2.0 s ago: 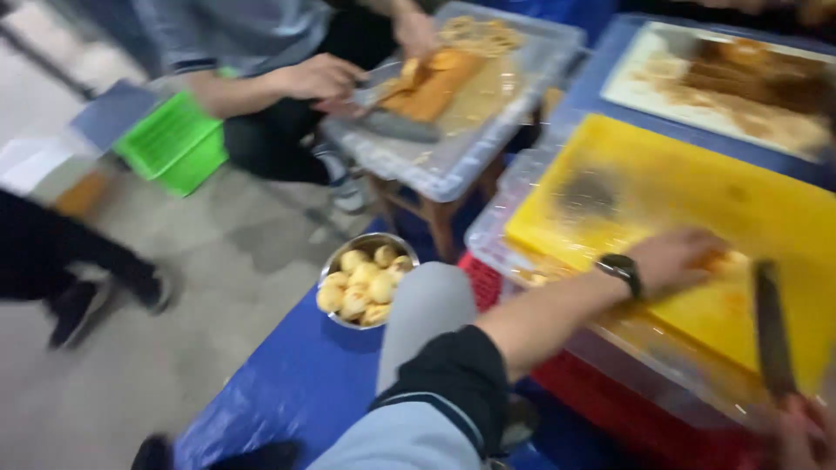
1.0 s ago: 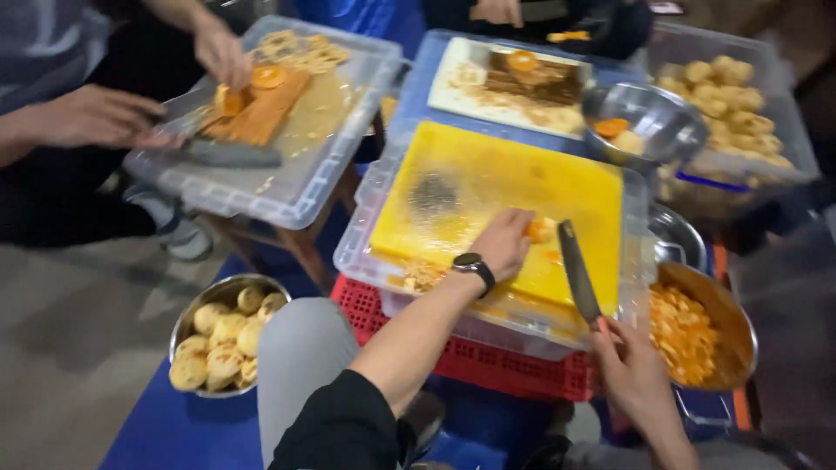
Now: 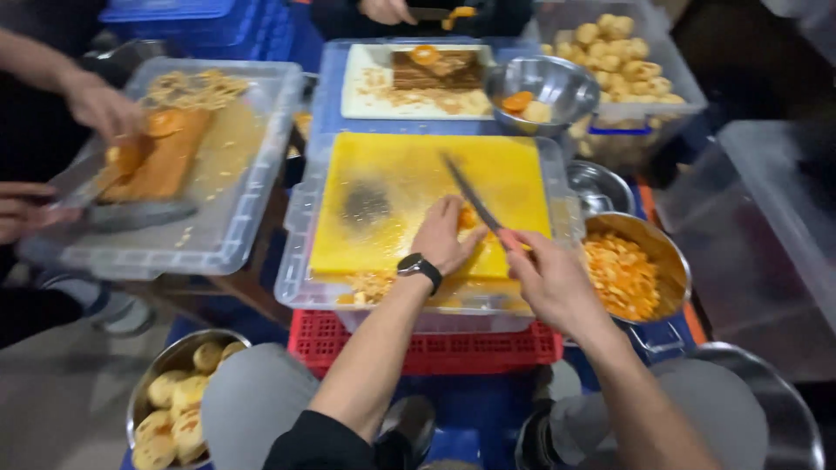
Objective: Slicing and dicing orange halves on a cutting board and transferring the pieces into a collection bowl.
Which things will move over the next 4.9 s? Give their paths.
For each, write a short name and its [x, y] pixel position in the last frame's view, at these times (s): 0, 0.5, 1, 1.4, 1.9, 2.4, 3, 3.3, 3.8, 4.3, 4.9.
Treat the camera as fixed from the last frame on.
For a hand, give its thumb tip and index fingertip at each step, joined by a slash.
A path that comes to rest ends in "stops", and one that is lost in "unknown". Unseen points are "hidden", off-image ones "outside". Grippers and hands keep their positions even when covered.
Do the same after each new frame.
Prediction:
knife with pink handle: [489, 219] [506, 263] [482, 272] [508, 249] [679, 269] [645, 290] [650, 272] [666, 252] [604, 233] [513, 229] [499, 220]
handful of diced orange: [468, 217] [479, 213] [457, 203] [478, 175] [631, 216] [620, 246] hidden hidden hidden hidden hidden
left hand: [482, 231]/[463, 196] [490, 214]/[478, 205] [462, 203]/[463, 189] [481, 173]/[482, 157] [621, 213]/[616, 203] [635, 193]/[620, 186] [620, 185]/[607, 175] [575, 172]/[567, 160] [428, 194]/[427, 171] [391, 206]/[378, 185] [397, 213]/[385, 194]
right hand: [511, 256]/[507, 236] [513, 294]/[511, 283] [486, 287]/[481, 278] [517, 272]/[502, 268] [688, 289]/[671, 291] [647, 299]/[646, 319] [659, 289]/[663, 295] [678, 278]/[683, 280] [613, 254]/[608, 245] [538, 274]/[545, 247] [524, 266]/[531, 239]

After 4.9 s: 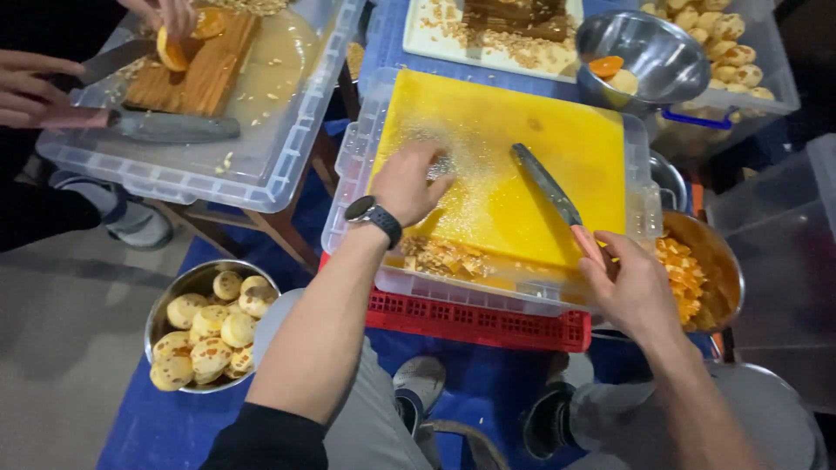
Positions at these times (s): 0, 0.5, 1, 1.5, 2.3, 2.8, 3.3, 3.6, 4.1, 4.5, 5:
knife with pink handle: [566, 209] [554, 208] [558, 209] [570, 208] [604, 219] [625, 220] [602, 215] [607, 219] [590, 194] [583, 209] [583, 209]
left hand: [451, 179]/[442, 154] [462, 170]/[460, 148] [372, 174]/[371, 150] [223, 301]/[220, 296] [269, 277]/[263, 262] [351, 159]/[344, 135] [376, 154]/[369, 138] [402, 167]/[398, 151] [401, 180]/[396, 164] [358, 181]/[352, 166] [359, 188]/[352, 176]
right hand: [584, 266]/[597, 238] [579, 257]/[587, 237] [585, 264]/[594, 240] [590, 241]/[600, 241] [622, 279]/[634, 255] [643, 280]/[643, 258] [612, 273]/[611, 249] [607, 266]/[608, 237] [588, 224]/[589, 219] [672, 260]/[687, 248] [737, 294]/[742, 285]

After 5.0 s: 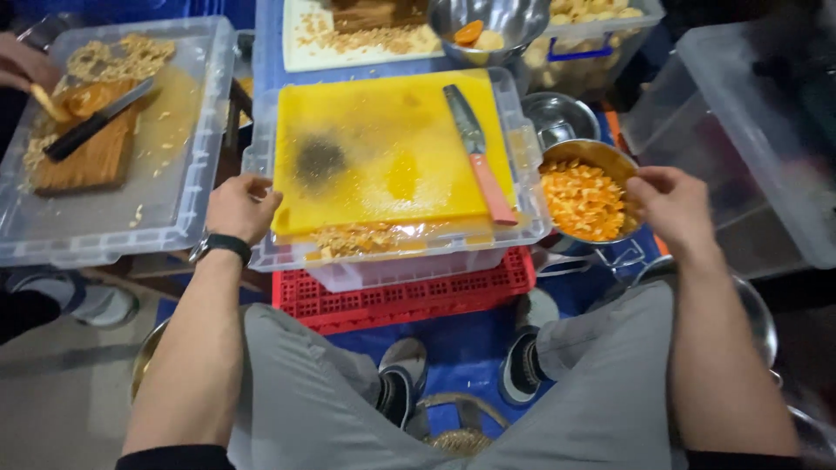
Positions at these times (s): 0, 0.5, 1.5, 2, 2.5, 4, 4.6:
left hand: [272, 198]/[264, 188] [286, 193]/[279, 183] [263, 182]/[262, 174] unknown
right hand: [630, 186]/[636, 177] [611, 191]/[614, 185] [602, 222]/[607, 209] [579, 218]/[587, 203] [579, 222]/[585, 210] [578, 204]/[589, 192] [576, 205]/[585, 192]

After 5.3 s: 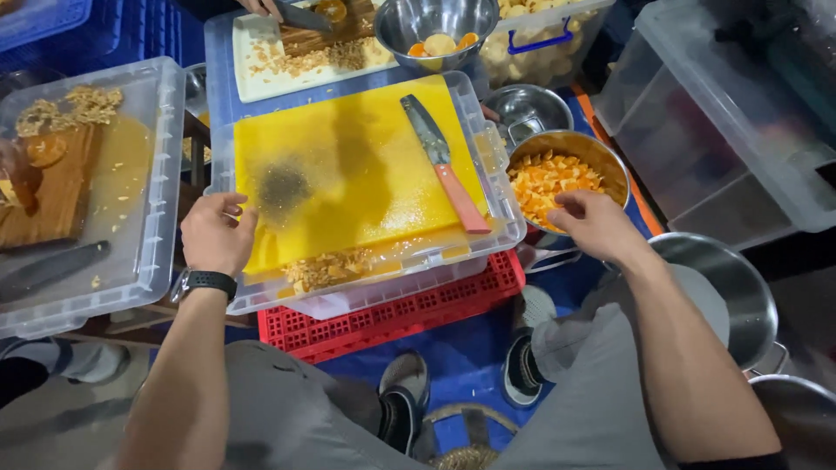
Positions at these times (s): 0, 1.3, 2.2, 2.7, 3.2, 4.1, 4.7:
left hand: [248, 213]/[242, 202] [241, 214]/[233, 205] [261, 213]/[254, 202] [267, 198]/[259, 187] stops
right hand: [552, 217]/[560, 201] [553, 216]/[558, 203] [546, 215]/[556, 202] [547, 220]/[555, 205] [545, 220]/[552, 204] [553, 217]/[557, 206] [576, 183]/[584, 169]

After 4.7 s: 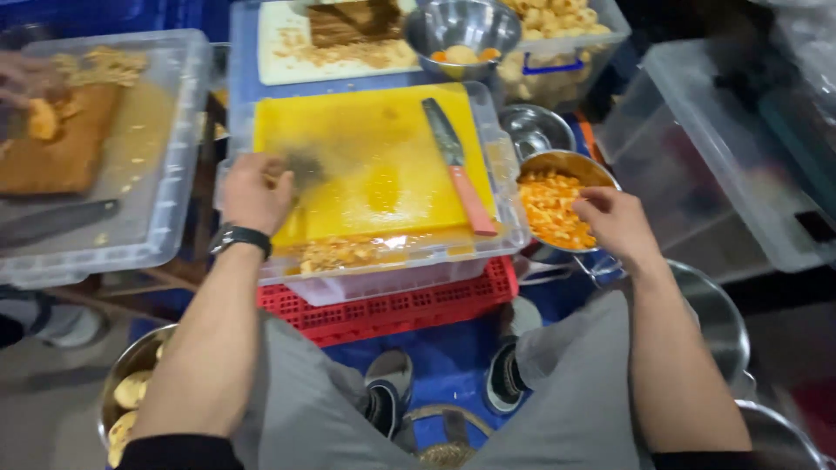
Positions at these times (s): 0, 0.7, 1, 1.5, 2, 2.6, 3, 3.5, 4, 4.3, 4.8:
knife with pink handle: [456, 164] [453, 151] [439, 141] [436, 150] [431, 153] stops
left hand: [285, 177]/[278, 167] [355, 156]/[352, 142] [439, 65]/[439, 40] [466, 71]/[479, 53] [473, 65]/[469, 53] [476, 65]/[490, 63] [479, 76]/[498, 60] [479, 70]/[492, 66] [489, 52]/[488, 61] [493, 63]/[489, 68] [499, 58]/[489, 70]
right hand: [578, 207]/[587, 196] [448, 165]/[467, 165] [444, 165]/[454, 158] [444, 181]/[441, 156] [446, 190]/[440, 163] [445, 193]/[447, 175] [440, 197]/[445, 186] [444, 194]/[448, 185] stops

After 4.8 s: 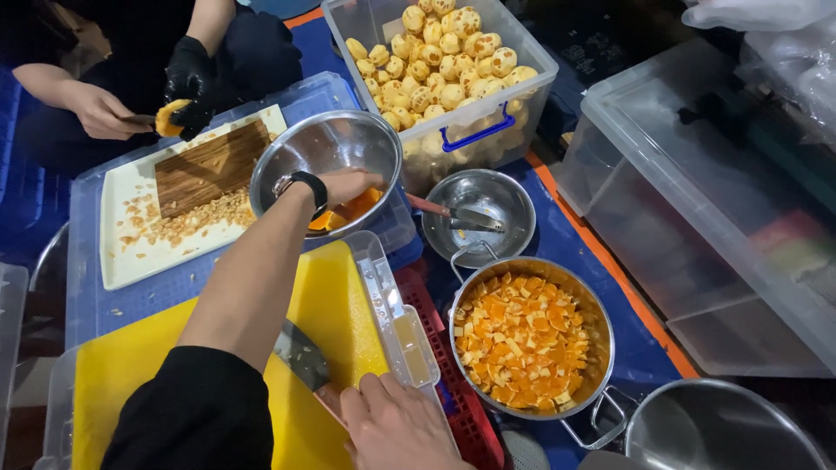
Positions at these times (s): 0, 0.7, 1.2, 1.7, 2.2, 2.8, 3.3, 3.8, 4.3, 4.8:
knife with pink handle: [317, 381] [319, 385] [314, 383] [318, 382] [321, 382] [329, 385] [347, 393] [336, 420] [332, 469] outside
stack of peeled orange halves: [362, 198] [347, 211] [338, 213] [338, 210] [338, 207] [330, 164] [228, 316] [228, 345] [229, 367] [218, 393]
left hand: [380, 180]/[380, 185] [383, 185]/[377, 203] [372, 194]/[360, 196] [364, 196]/[359, 206] [360, 217]/[359, 207] [336, 145]/[338, 139] [218, 296]/[220, 293] [219, 366]/[204, 329] [231, 386]/[212, 368] [228, 414]/[198, 391]
right hand: [352, 437]/[357, 414] [354, 442]/[359, 415] [357, 434]/[359, 414] [361, 435]/[361, 412] [364, 436]/[361, 410] [375, 433]/[366, 405] [401, 446]/[403, 412] [372, 466]/[390, 418] outside outside

